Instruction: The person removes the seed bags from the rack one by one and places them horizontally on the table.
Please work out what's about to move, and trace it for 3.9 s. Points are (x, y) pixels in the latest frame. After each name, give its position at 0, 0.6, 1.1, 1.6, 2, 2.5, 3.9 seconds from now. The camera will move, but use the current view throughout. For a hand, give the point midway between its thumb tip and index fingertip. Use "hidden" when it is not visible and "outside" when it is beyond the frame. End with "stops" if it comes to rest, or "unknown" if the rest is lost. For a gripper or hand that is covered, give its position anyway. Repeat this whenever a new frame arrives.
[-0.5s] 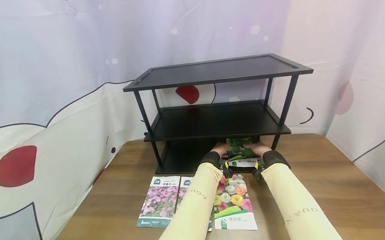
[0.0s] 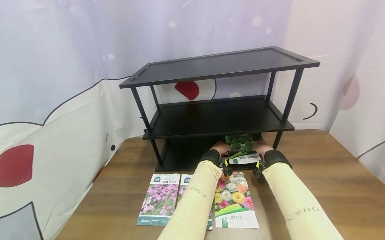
green seed packet: (242, 149) (240, 148) (246, 153) (259, 168) (269, 183) (275, 194) hidden
left hand: (231, 150) (231, 149) (234, 154) (243, 172) (252, 188) (255, 197) unknown
right hand: (254, 147) (253, 147) (260, 152) (274, 170) (286, 189) (294, 200) unknown

